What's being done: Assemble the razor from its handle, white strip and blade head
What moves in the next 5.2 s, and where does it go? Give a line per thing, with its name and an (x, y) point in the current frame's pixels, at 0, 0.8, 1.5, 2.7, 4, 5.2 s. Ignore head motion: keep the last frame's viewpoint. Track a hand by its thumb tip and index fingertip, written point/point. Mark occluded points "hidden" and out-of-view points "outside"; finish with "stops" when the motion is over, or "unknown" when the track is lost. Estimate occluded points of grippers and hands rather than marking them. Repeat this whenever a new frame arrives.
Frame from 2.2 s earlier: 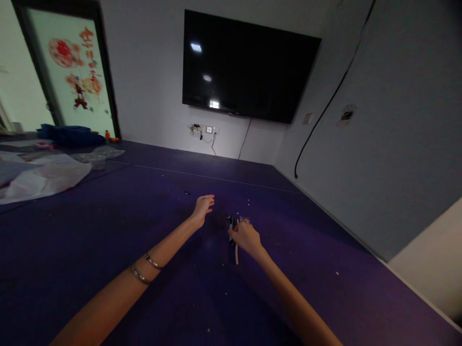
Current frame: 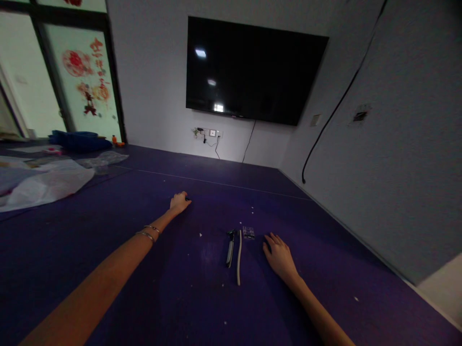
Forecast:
small dark blade head: (187, 196) (192, 198) (241, 218) (252, 233) stops
left hand: (191, 200)/(188, 196) (196, 201)/(193, 196) (241, 226)/(242, 214) (246, 235)/(251, 225) (247, 236)/(249, 220) (245, 239)/(249, 226)
right hand: (265, 244)/(265, 236) (265, 243)/(265, 236) (265, 244)/(265, 236) (258, 232)/(256, 230) (256, 229)/(253, 228) (254, 232)/(251, 231)

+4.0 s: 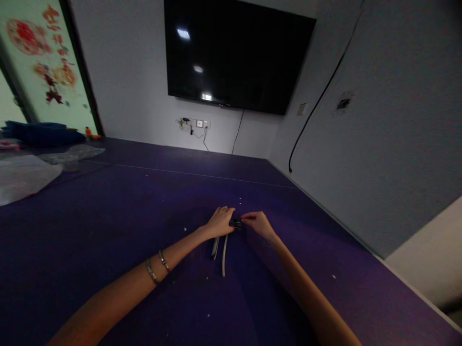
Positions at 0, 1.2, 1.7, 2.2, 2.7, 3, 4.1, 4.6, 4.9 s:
black and grey razor handle: (215, 246) (215, 246) (215, 246) (215, 246) (215, 246) (215, 246) (222, 228) (238, 226) (267, 227)
left hand: (234, 227)/(236, 211) (232, 230)/(236, 217) (232, 230)/(235, 217) (232, 231)/(235, 218) (231, 219)/(232, 208) (227, 213)/(224, 210) (223, 233)/(218, 236) (240, 235)/(231, 234) (237, 246)/(227, 247)
right hand: (242, 220)/(240, 219) (240, 223)/(238, 222) (240, 223)/(237, 222) (243, 222)/(239, 221) (251, 220)/(249, 215) (250, 220)/(250, 216) (246, 214)/(243, 213) (235, 224)/(237, 223) (264, 222)/(263, 220)

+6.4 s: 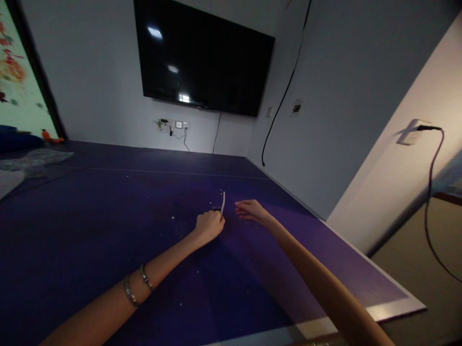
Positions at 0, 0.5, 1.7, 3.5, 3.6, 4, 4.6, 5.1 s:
long white strip: (222, 208) (242, 207) (277, 222) stops
small dark blade head: hidden hidden (221, 206) hidden (281, 217) stops
clear blade cartridge holder: (216, 209) hidden (221, 210) hidden (282, 220) stops
left hand: (221, 217)/(218, 222) (237, 214)/(230, 217) (220, 213)/(220, 204) (217, 221)/(217, 211) (216, 220)/(216, 211) (187, 215)/(187, 208) (155, 216)/(155, 209) (154, 218)/(155, 212)
right hand: (237, 204)/(236, 207) (241, 202)/(239, 202) (270, 207)/(269, 203) unknown

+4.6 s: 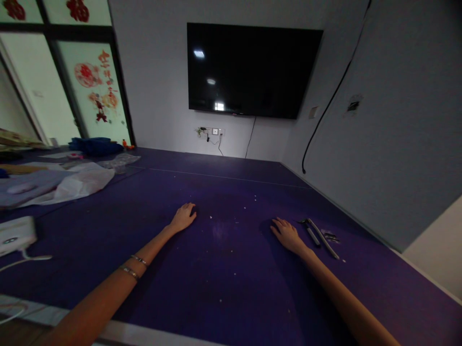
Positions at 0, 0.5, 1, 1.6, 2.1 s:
right hand: (272, 227)/(272, 220) (273, 228)/(273, 222) (274, 229)/(273, 222) (274, 229)/(272, 222) (312, 227)/(306, 225)

